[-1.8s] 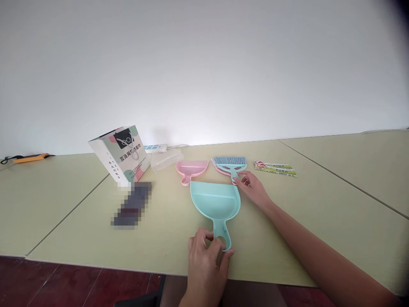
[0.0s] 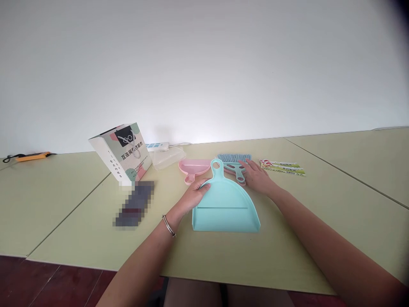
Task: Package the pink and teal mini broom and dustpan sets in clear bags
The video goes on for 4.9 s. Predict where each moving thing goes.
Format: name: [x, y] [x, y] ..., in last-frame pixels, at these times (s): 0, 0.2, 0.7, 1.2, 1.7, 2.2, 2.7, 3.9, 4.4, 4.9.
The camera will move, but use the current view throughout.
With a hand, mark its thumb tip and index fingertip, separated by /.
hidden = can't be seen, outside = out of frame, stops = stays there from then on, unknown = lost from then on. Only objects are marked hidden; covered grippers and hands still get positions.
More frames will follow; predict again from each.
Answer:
teal dustpan: [224, 203] [224, 204] [220, 193] [214, 191] [219, 194] [220, 200] [218, 200] [213, 187] stops
teal mini broom: [235, 164] [236, 163] [257, 159] [221, 190] [218, 190] [218, 194] [217, 194] [211, 182] [210, 180] [211, 178]
colorful paper label: [286, 171] [286, 171] [286, 171] [286, 171] [286, 171] [286, 171] [286, 171] [289, 169] [216, 199] [215, 191]
left hand: [213, 184]/[218, 179] [213, 185]/[218, 182] [207, 178]/[209, 174] [205, 174]/[211, 173] [212, 179]/[213, 171] [215, 179]/[213, 180] [213, 177]/[215, 183] [202, 173]/[203, 178] [204, 174]/[204, 179] [212, 182]/[207, 176]
right hand: [244, 174]/[239, 163] [244, 175]/[234, 171] [270, 156]/[267, 157] [223, 174]/[221, 175] [219, 172]/[219, 172] [219, 177]/[219, 185] [219, 176]/[218, 182] [291, 171]/[303, 173] [228, 193]/[226, 191] [222, 187]/[224, 182]

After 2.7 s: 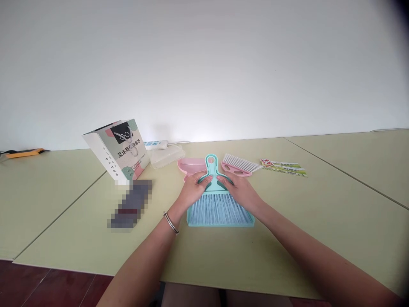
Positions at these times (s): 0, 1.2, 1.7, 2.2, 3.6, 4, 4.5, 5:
teal dustpan: [218, 200] [212, 187] [212, 187] [213, 185] [224, 177] [232, 176] [228, 180] [228, 179]
teal mini broom: [217, 194] [211, 182] [209, 179] [210, 178] [221, 170] [228, 170] [225, 173] [224, 172]
colorful paper label: [286, 171] [289, 169] [217, 200] [216, 191] [229, 176] [239, 175] [233, 179] [232, 181]
clear plastic bag: [167, 155] [167, 155] [167, 155] [167, 155] hidden [187, 159] [208, 154] [219, 160]
left hand: [213, 176]/[214, 183] [202, 172]/[202, 178] [203, 173]/[203, 178] [212, 181]/[206, 175] unknown
right hand: [219, 176]/[218, 182] [292, 171]/[304, 173] [228, 193]/[226, 190] [222, 186]/[224, 182] [230, 175]/[231, 171] [240, 171]/[239, 167] [235, 176]/[235, 172] [232, 180]/[231, 174]

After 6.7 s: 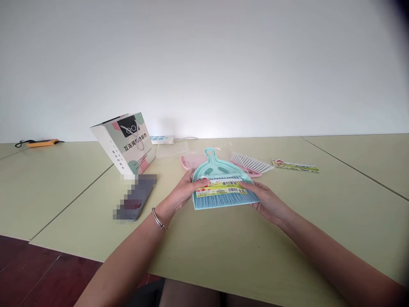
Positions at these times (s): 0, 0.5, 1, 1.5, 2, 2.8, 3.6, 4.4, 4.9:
teal dustpan: [221, 182] [227, 175] [223, 170] [223, 167] [225, 168] [231, 186] [230, 193] [256, 194] [286, 193]
teal mini broom: [219, 177] [226, 170] [222, 165] [221, 163] [223, 163] [230, 181] [229, 189] [254, 188] [284, 187]
pink dustpan: [191, 161] [191, 161] [191, 161] [191, 161] [191, 161] [191, 161] [191, 161] [191, 161] [200, 162]
colorful paper label: [222, 188] [227, 177] [221, 174] [223, 170] [223, 170] [231, 193] [230, 203] [259, 203] [286, 200]
clear plastic bag: [216, 167] [223, 169] [223, 170] [223, 172] [225, 173] [233, 195] [229, 199] [257, 198] [284, 197]
left hand: [212, 181]/[208, 169] [212, 193]/[212, 167] [210, 187]/[204, 176] [211, 182]/[207, 179] [210, 182]/[201, 166] [219, 205]/[210, 205] [216, 206]/[207, 213] [213, 198]/[218, 200] [204, 182]/[201, 173]
right hand: [238, 182]/[234, 182] [243, 179]/[241, 182] [241, 190]/[235, 176] [240, 183]/[238, 182] [241, 180]/[242, 183] [259, 222]/[252, 203] [252, 208]/[246, 205] [283, 196]/[285, 194] unknown

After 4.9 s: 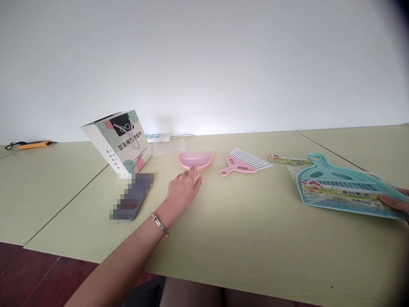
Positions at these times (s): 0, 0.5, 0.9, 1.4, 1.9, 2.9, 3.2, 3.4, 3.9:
teal dustpan: [278, 188] [324, 184] stops
teal mini broom: [277, 182] [322, 179] stops
pink dustpan: [195, 160] [195, 159] [204, 163] [203, 198] [212, 211] [221, 207] [223, 206] [221, 207] [218, 210]
pink mini broom: [245, 163] [245, 163] [245, 161] [250, 156] [239, 166] [217, 193] [219, 194] [217, 195] [214, 198]
colorful paper label: [281, 195] [326, 190] stops
clear plastic bag: [278, 193] [324, 190] stops
left hand: [201, 180]/[197, 171] [194, 173]/[191, 173] [183, 164]/[183, 159] [185, 159]/[183, 150] [203, 169]/[203, 165] [216, 185]/[214, 164] [216, 183]/[212, 166] [216, 177]/[215, 187] [213, 179]/[209, 189]

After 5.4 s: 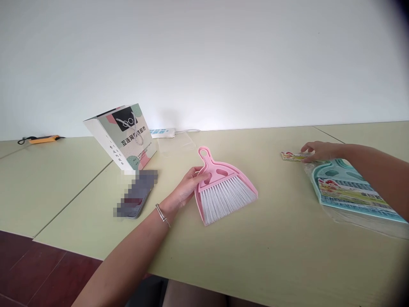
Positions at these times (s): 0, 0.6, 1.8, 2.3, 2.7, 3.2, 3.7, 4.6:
pink dustpan: [222, 188] [225, 185] [227, 177] [237, 183] [238, 184] [239, 186] [234, 198] [244, 185]
pink mini broom: [221, 182] [222, 180] [224, 168] [233, 173] [234, 174] [235, 175] [230, 186] [240, 175]
colorful paper label: hidden [282, 132] [231, 181] [245, 185] [251, 185] [254, 186] [247, 198] [254, 186]
clear plastic bag: [176, 143] [176, 143] [176, 143] [176, 143] [179, 143] [182, 143] [200, 156] [242, 166]
left hand: [212, 174]/[209, 171] [210, 174]/[211, 165] [217, 181]/[208, 159] [186, 150]/[187, 147] unknown

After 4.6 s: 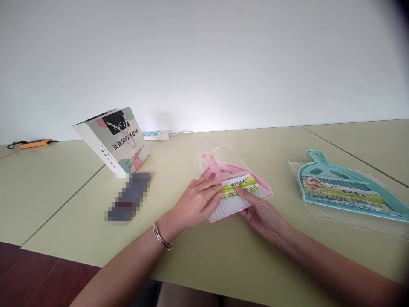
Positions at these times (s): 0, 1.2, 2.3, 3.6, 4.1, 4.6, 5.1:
pink dustpan: [233, 186] [229, 177] [224, 178] [222, 174] [220, 175] [219, 176] [214, 178]
pink mini broom: [229, 177] [226, 172] [222, 173] [220, 169] [218, 170] [217, 173] [212, 173]
colorful paper label: [236, 187] [234, 184] [228, 183] [225, 181] [223, 187] stops
clear plastic bag: [224, 168] [227, 180] [224, 184] [221, 178] [220, 181] [221, 183] [217, 187]
left hand: [221, 196]/[229, 189] [214, 187]/[216, 183] [206, 179]/[204, 171] [207, 192]/[207, 176] [201, 196]/[209, 186] [198, 198]/[209, 189] [204, 176]/[205, 170]
right hand: [235, 188]/[235, 179] [238, 182]/[233, 179] [240, 187]/[245, 185] [244, 185]/[242, 174] [245, 188]/[244, 176] [246, 197]/[240, 183] [242, 191]/[236, 179]

